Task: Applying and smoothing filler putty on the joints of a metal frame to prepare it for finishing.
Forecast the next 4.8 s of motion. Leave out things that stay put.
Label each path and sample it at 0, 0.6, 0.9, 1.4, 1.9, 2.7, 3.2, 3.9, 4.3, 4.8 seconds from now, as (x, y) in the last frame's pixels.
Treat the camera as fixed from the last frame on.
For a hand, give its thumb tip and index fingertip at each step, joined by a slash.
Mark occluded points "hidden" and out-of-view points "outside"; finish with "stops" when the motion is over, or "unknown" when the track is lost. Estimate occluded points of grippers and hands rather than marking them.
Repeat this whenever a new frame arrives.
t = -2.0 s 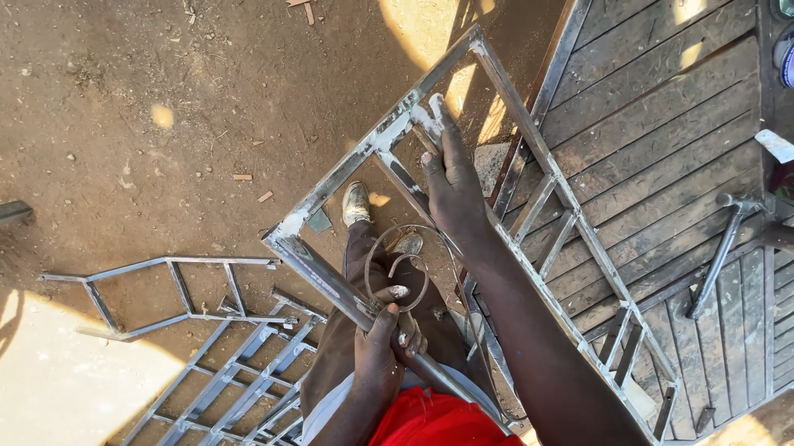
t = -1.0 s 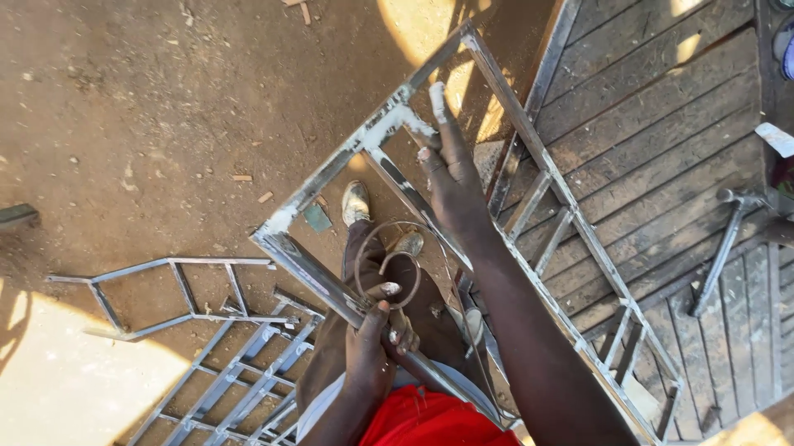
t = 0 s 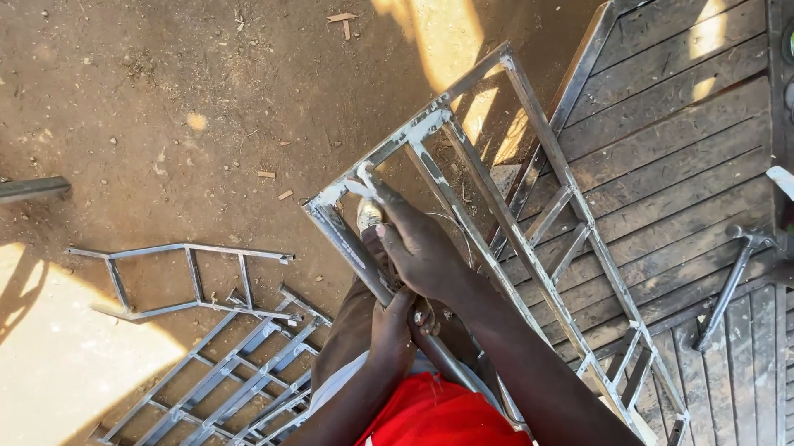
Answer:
welded metal frame with scrollwork: (521, 297) (527, 316) (527, 311) (556, 338) (542, 326) (530, 318) stops
left hand: (417, 284)/(416, 303) (418, 289)/(416, 291) (417, 287)/(419, 286) (414, 288)/(407, 299) (401, 284)/(407, 285) (392, 280)/(407, 277) stops
right hand: (383, 228)/(369, 179) (372, 245)/(344, 220) (444, 273)/(431, 248) (522, 307)/(514, 292) (578, 258)/(595, 245) (581, 245)/(601, 234) (580, 242)/(588, 231) (582, 239)/(592, 232) (583, 235)/(598, 219) (569, 217)/(585, 194)

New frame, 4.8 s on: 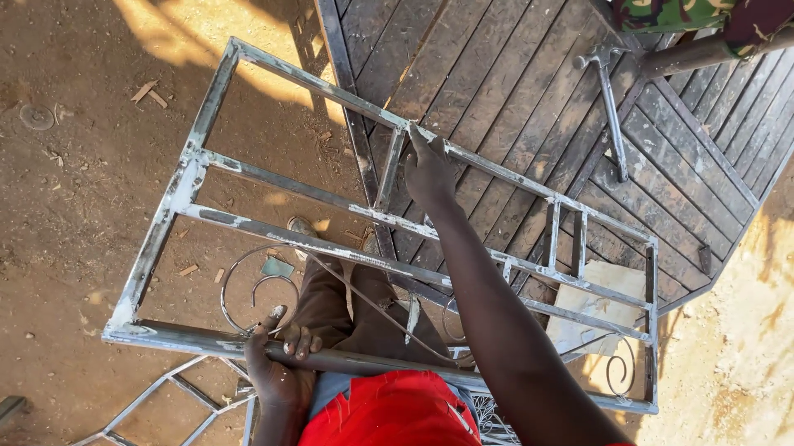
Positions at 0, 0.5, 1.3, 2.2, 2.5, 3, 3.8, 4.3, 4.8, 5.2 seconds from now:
welded metal frame with scrollwork: (419, 270) (418, 269) (420, 272) (416, 265) (417, 268) (414, 269) (419, 277) (419, 276) (429, 283) (435, 279)
left hand: (267, 328)/(282, 314) (266, 327)/(280, 315) (266, 326)/(281, 314) (267, 322)/(278, 312) (268, 322)/(277, 315) (269, 323)/(278, 315) (270, 328)/(278, 322) (266, 326)/(276, 321) (269, 324)/(275, 323) (259, 313)/(269, 315)
right hand: (412, 156)/(413, 125) (407, 168)/(386, 130) (416, 163)/(416, 124) (408, 228)/(387, 203) (403, 227)/(397, 213) (405, 215)/(408, 214) (412, 231)/(389, 209) (400, 232)/(384, 210) (408, 240)/(408, 228) (435, 265)/(457, 253)

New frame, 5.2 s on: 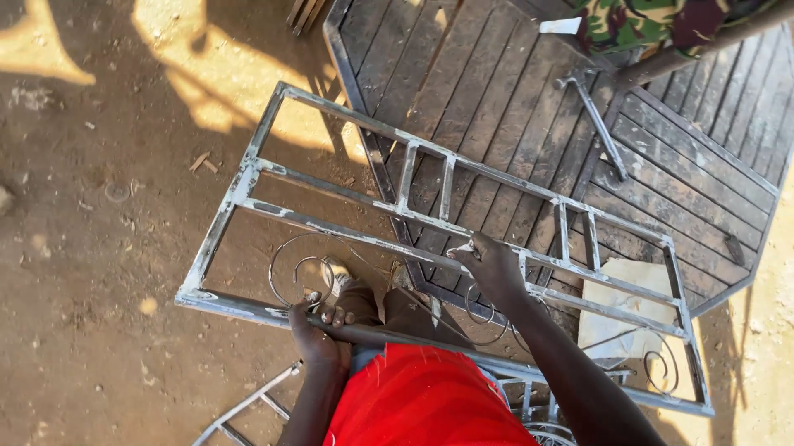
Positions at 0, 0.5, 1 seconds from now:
welded metal frame with scrollwork: (453, 263) (468, 255) (520, 216)
left hand: (309, 301)/(317, 305) (301, 276)/(311, 285) (343, 173)/(341, 185)
right hand: (451, 253)/(470, 243) (497, 363)/(503, 334) (607, 319)/(612, 294)

